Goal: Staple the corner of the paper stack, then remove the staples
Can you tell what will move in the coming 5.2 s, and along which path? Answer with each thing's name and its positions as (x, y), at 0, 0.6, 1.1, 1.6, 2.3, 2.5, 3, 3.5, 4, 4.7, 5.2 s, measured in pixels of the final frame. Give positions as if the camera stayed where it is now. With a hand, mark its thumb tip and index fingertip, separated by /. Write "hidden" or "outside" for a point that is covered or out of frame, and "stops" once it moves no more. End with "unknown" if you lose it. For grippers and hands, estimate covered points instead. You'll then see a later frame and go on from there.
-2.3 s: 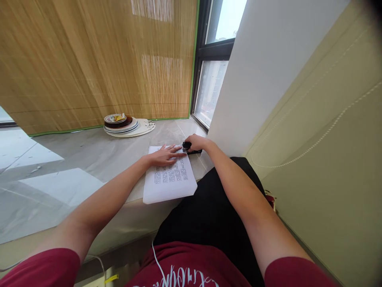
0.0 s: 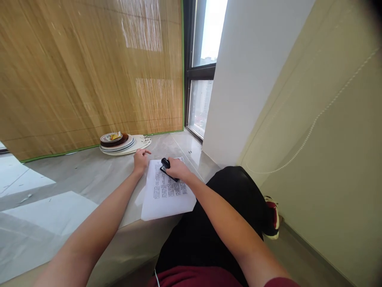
black stapler: (168, 168) (167, 170) (167, 170) (167, 170) (172, 167) (171, 166) (173, 167) (172, 167) (170, 152) (169, 153) (174, 169)
stack of printed paper: (168, 190) (168, 190) (146, 201) (174, 188) stops
left hand: (146, 156)/(151, 154) (137, 154)/(139, 153) (122, 154)/(122, 154) (136, 156)/(140, 155) (159, 162)/(164, 163) (159, 163)/(164, 162) (159, 163)/(165, 162) (156, 163)/(164, 163) (155, 148)/(162, 152) (155, 155)/(160, 152) (157, 148)/(159, 147)
right hand: (166, 171)/(168, 167) (163, 158)/(167, 153) (138, 169)/(131, 167) (163, 160)/(158, 162) (171, 170)/(175, 165) (174, 172)/(172, 166) (185, 163)/(175, 163) (177, 168)/(171, 162) (174, 153)/(170, 153) (174, 155)/(171, 153) (168, 170)/(169, 165)

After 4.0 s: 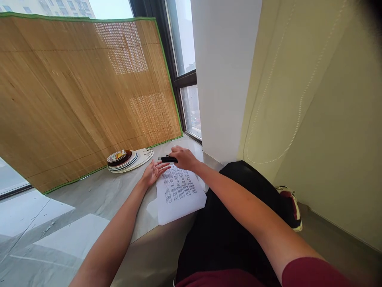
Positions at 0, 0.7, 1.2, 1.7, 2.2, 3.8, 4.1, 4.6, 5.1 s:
black stapler: (170, 159) (170, 160) (177, 175) (177, 175) (177, 175) (177, 175) (177, 175) (176, 175) (176, 168)
left hand: (156, 158)/(164, 161) (159, 165)/(162, 161) (158, 158)/(160, 156) (165, 166)/(166, 163) (148, 172)/(148, 170) unknown
right hand: (174, 160)/(171, 160) (175, 161)/(172, 160) (172, 177)/(172, 172) (164, 166)/(163, 168) (193, 156)/(190, 156) (173, 157)/(170, 163) (175, 160)/(172, 156) (173, 179)/(172, 173) (174, 171)/(175, 167)

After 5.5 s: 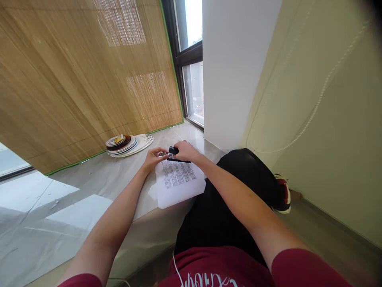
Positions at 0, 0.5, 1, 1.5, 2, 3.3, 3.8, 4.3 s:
black stapler: (175, 154) (178, 154) (185, 152) (172, 156) (172, 160) stops
stack of printed paper: (179, 180) (179, 180) (179, 180) (179, 180) (179, 180) (159, 188) (179, 174) (179, 174)
left hand: (169, 157)/(168, 153) (169, 158)/(169, 155) (170, 157)/(170, 155) (166, 159)/(165, 149) (147, 143)/(152, 145) (131, 143)/(134, 146) (155, 151)/(158, 149) (163, 159)/(168, 151)
right hand: (175, 156)/(176, 154) (176, 157)/(176, 155) (184, 155)/(181, 152) (169, 162)/(167, 158) (177, 145)/(182, 149) (156, 160)/(152, 161) (175, 151)/(170, 153) (175, 150)/(173, 152)

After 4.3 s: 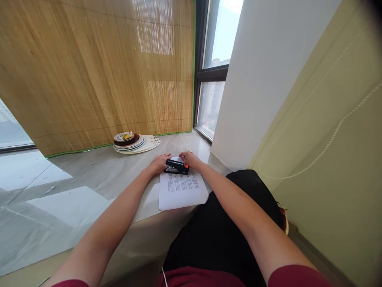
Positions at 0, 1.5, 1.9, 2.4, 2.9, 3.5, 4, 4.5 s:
black stapler: (177, 167) (179, 162) (182, 163) (181, 162) (178, 156) (176, 154) (181, 150) (178, 168)
left hand: (167, 164)/(173, 157) (167, 162)/(173, 161) (167, 162)/(172, 162) (166, 160)/(169, 156) (163, 150)/(167, 149) (164, 151)/(170, 149) (164, 152)/(168, 148) (170, 152)/(168, 148)
right hand: (181, 157)/(179, 158) (182, 166)/(177, 159) (194, 160)/(189, 158) (192, 160)/(190, 157) (182, 160)/(181, 156) (181, 152)/(178, 154) (182, 155)/(182, 152) (174, 158)/(171, 153)

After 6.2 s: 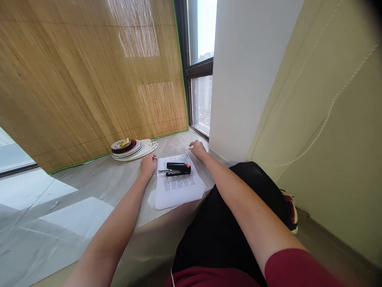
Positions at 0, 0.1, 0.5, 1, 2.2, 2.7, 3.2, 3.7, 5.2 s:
black stapler: (178, 169) (178, 169) (178, 168) (177, 168) (179, 160) (176, 157) (178, 157) (179, 157) (189, 165)
small strip of staples: (190, 148) (184, 150) (153, 159) stops
left hand: (155, 160)/(157, 158) (154, 160)/(157, 158) (155, 151)/(156, 154) (156, 149)/(157, 153) (173, 165)/(172, 160) (172, 164)/(171, 158) (173, 164)/(171, 160) (174, 165)/(174, 162) (154, 150)/(154, 150)
right hand: (193, 150)/(190, 147) (194, 151)/(191, 150) (188, 165)/(181, 164) (174, 161)/(172, 162) (182, 163)/(181, 159) (178, 161)/(178, 156) (182, 160)/(180, 157) (184, 161)/(181, 157) (186, 152)/(188, 154)

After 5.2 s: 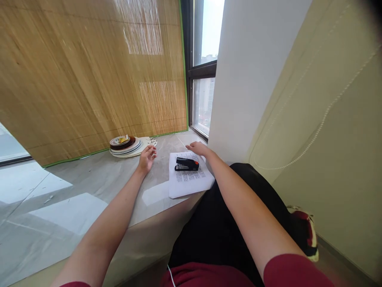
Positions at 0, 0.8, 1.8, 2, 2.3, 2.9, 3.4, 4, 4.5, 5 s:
black stapler: (187, 164) (187, 164) (197, 147) (205, 155) (199, 157) (192, 157) stops
stack of printed paper: (190, 174) (172, 181) (175, 177) (174, 178) (176, 180) (168, 187) (168, 187) (168, 186) (168, 186) (168, 182)
left hand: (154, 148)/(154, 148) (146, 146)/(146, 148) (170, 163)/(172, 163) (173, 166)/(178, 163) (178, 172)/(183, 166) (179, 176)/(189, 168) unknown
right hand: (185, 152)/(187, 153) (168, 161)/(164, 156) (195, 151)/(191, 146) (206, 157)/(199, 152) (198, 161)/(193, 157) (191, 160)/(186, 157) stops

